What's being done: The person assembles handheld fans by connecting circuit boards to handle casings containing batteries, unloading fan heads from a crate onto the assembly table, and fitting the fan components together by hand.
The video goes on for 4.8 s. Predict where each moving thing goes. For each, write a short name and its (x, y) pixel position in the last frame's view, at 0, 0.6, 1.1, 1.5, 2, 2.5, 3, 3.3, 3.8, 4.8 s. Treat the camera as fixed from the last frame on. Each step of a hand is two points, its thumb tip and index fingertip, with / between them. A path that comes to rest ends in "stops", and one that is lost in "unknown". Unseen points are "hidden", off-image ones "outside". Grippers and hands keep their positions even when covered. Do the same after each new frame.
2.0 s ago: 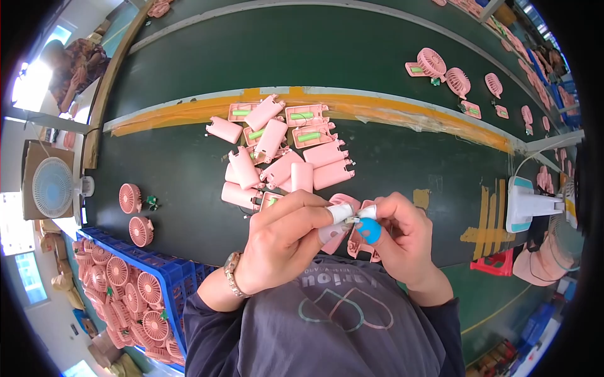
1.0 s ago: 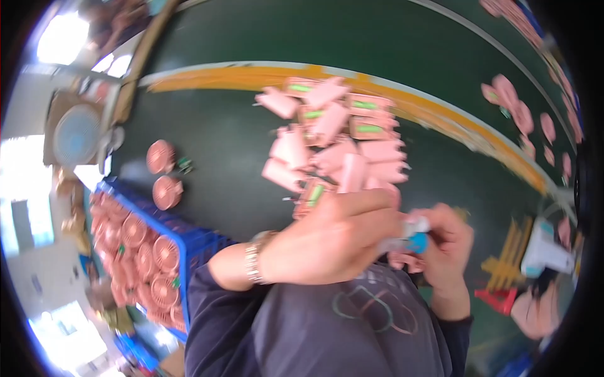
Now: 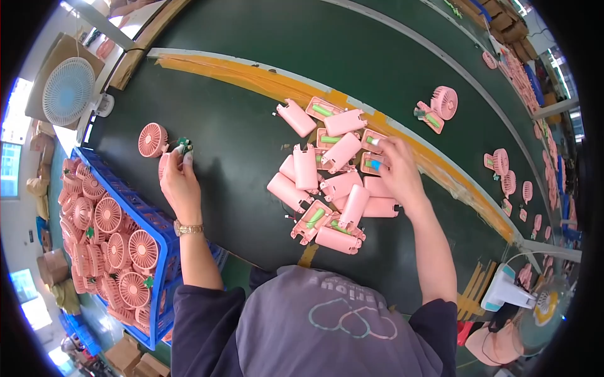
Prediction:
pink fan head with circuit board: (168, 167) (316, 193) (342, 217) (357, 233) (371, 246) (387, 271) (383, 267) (381, 264) (371, 249) (331, 249)
pink handle casing with battery: (376, 142) (398, 156) (401, 259) (362, 264) (355, 287) (372, 301) (369, 305) (360, 309) (363, 312) (360, 267)
left hand: (187, 155)/(182, 149) (310, 181)/(309, 161) (403, 244)/(429, 234) (367, 252)/(383, 253) (371, 270)/(385, 266) (394, 312)/(401, 303) (382, 319)/(389, 314) (394, 308)/(400, 304) (394, 308)/(395, 297) (393, 230)/(408, 217)
right hand: (385, 157)/(383, 144) (408, 170)/(408, 163) (426, 251)/(437, 235) (384, 259)/(386, 248) (379, 280)/(378, 276) (411, 316)/(417, 321) (401, 327)/(407, 333) (401, 319)/(408, 321) (408, 308)/(415, 306) (417, 230)/(417, 220)

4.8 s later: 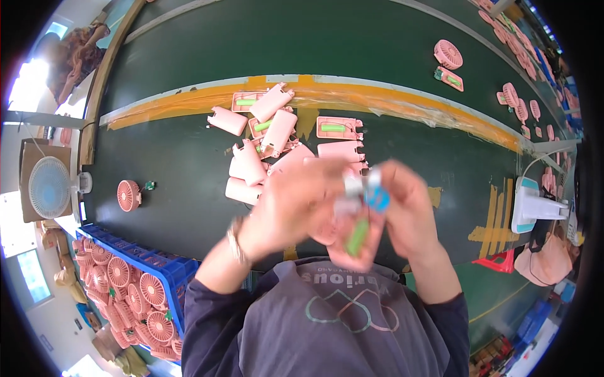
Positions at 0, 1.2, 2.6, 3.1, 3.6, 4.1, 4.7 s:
pink fan head with circuit board: (326, 229) (373, 23) stops
pink handle casing with battery: (358, 238) (373, 56) stops
pink fan head with circuit board: (129, 195) (153, 191) (370, 219) (344, 244) (335, 240) (344, 230) (355, 219)
pink handle casing with battery: (338, 128) (402, 178) (435, 210) (429, 214) (377, 238) (384, 210) (393, 181)
left hand: (341, 198)/(349, 178) (161, 175)/(150, 159) (368, 233)/(371, 217) (360, 235)/(359, 224) (349, 235)/(350, 228) (353, 247)/(361, 238) (348, 217)/(356, 201)
right hand: (370, 188)/(369, 175) (415, 183)/(410, 176) (393, 234)/(403, 234) (386, 234)/(396, 231) (378, 229)/(384, 228) (397, 194)/(398, 195) (409, 208)/(417, 187)

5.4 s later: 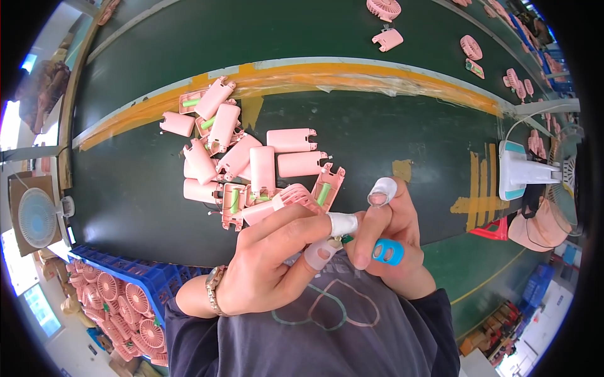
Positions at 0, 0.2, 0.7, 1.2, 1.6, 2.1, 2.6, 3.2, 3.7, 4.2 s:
pink fan head with circuit board: (296, 200) (297, 201) (298, 205) (296, 205) (301, 204) (298, 203) (299, 205) (306, 203) (274, 207) (273, 191)
left hand: (325, 246)/(336, 226) (327, 248)/(340, 229) (323, 256)/(350, 256) (329, 249)/(329, 231) (320, 239)/(319, 221) (311, 235)/(311, 216) (309, 232)/(308, 214) (313, 237)/(314, 221) (251, 225)/(241, 202) (236, 206)/(233, 186)
right hand: (381, 249)/(373, 188) (378, 253)/(373, 186) (380, 250)/(372, 185) (384, 228)/(373, 179) (341, 239)/(338, 217) (340, 218)/(341, 223) (339, 225)/(336, 224) (340, 231)/(341, 212) (377, 175)/(383, 153) (335, 177)/(330, 166)

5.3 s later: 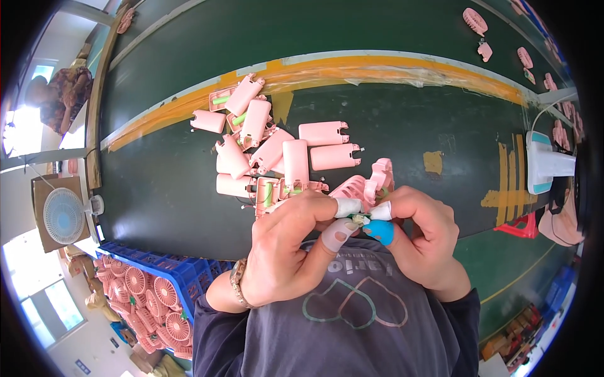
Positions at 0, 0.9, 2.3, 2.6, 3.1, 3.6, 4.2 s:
pink fan head with circuit board: (353, 191) (330, 196) (344, 214) (335, 203) (288, 25) outside outside
pink handle casing with battery: (379, 181) (375, 165) (369, 191) (369, 185) (283, 18) outside outside
left hand: (341, 225)/(338, 208) (325, 226)/(324, 218) (338, 253)/(333, 245) (347, 249)/(330, 239) (258, 21)/(257, 18) (421, 188)/(432, 147) (419, 210)/(414, 185)
right hand: (376, 221)/(383, 216) (366, 212)/(373, 207) (361, 242)/(363, 234) (358, 234)/(364, 228) (461, 168)/(461, 124) (462, 189)/(472, 127) (457, 207)/(458, 130)

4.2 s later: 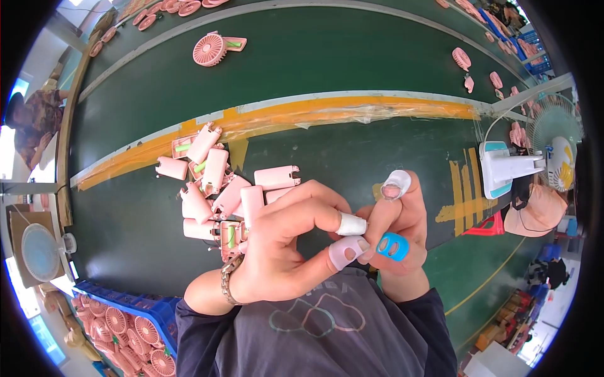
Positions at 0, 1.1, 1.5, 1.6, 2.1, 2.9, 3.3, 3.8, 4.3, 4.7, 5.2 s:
left hand: (355, 250)/(348, 231) (351, 241)/(351, 224) (349, 243)/(349, 224) (348, 243)/(349, 222) (347, 236)/(345, 217) (347, 240)/(344, 221) (338, 248)/(337, 226) (288, 221)/(283, 207) (153, 236)/(141, 211) (106, 295)/(82, 276) (120, 312)/(102, 320)
right hand: (387, 244)/(386, 181) (379, 241)/(383, 179) (379, 239)/(380, 171) (376, 240)/(381, 171) (365, 239)/(387, 181) (374, 237)/(376, 172) (372, 237)/(360, 170) (316, 204)/(310, 169) (319, 222)/(318, 198) (343, 202)/(343, 190) (269, 213)/(263, 194)

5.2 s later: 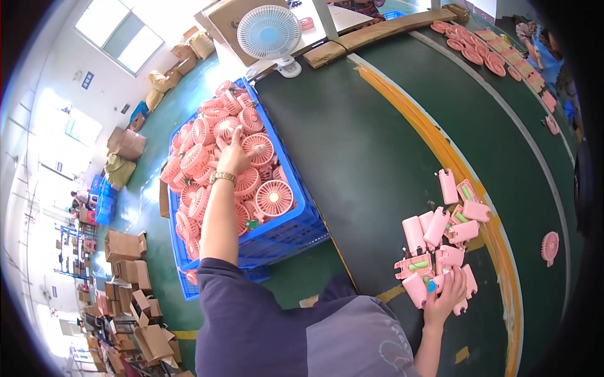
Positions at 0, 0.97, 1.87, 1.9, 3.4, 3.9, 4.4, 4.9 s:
pink fan head with circuit board: (257, 150) (347, 143) (388, 177) stops
pink fan head with circuit board: (229, 130) (336, 99) (410, 140) stops
pink fan head with circuit board: hidden hidden (283, 95) (304, 95) (394, 138) stops
pink fan head with circuit board: hidden hidden hidden hidden (315, 125) (363, 153) stops
pink fan head with circuit board: hidden hidden hidden hidden (329, 92) (385, 112) stops
pink fan head with circuit board: hidden hidden hidden hidden hidden (225, 91) (345, 122) (357, 124)
left hand: (264, 150)/(239, 125) (346, 110)/(338, 87) (275, 102)/(263, 93) (295, 99)/(284, 89) (336, 99)/(318, 87) (244, 94)/(223, 86) (342, 119)/(333, 107) (224, 157)/(201, 143)
right hand: (436, 284)/(448, 273) (454, 294)/(462, 288) (452, 295)/(461, 291) (453, 296)/(462, 292) (455, 299)/(464, 294) (455, 304)/(465, 299) (456, 301)/(465, 296) (456, 298)/(465, 293)

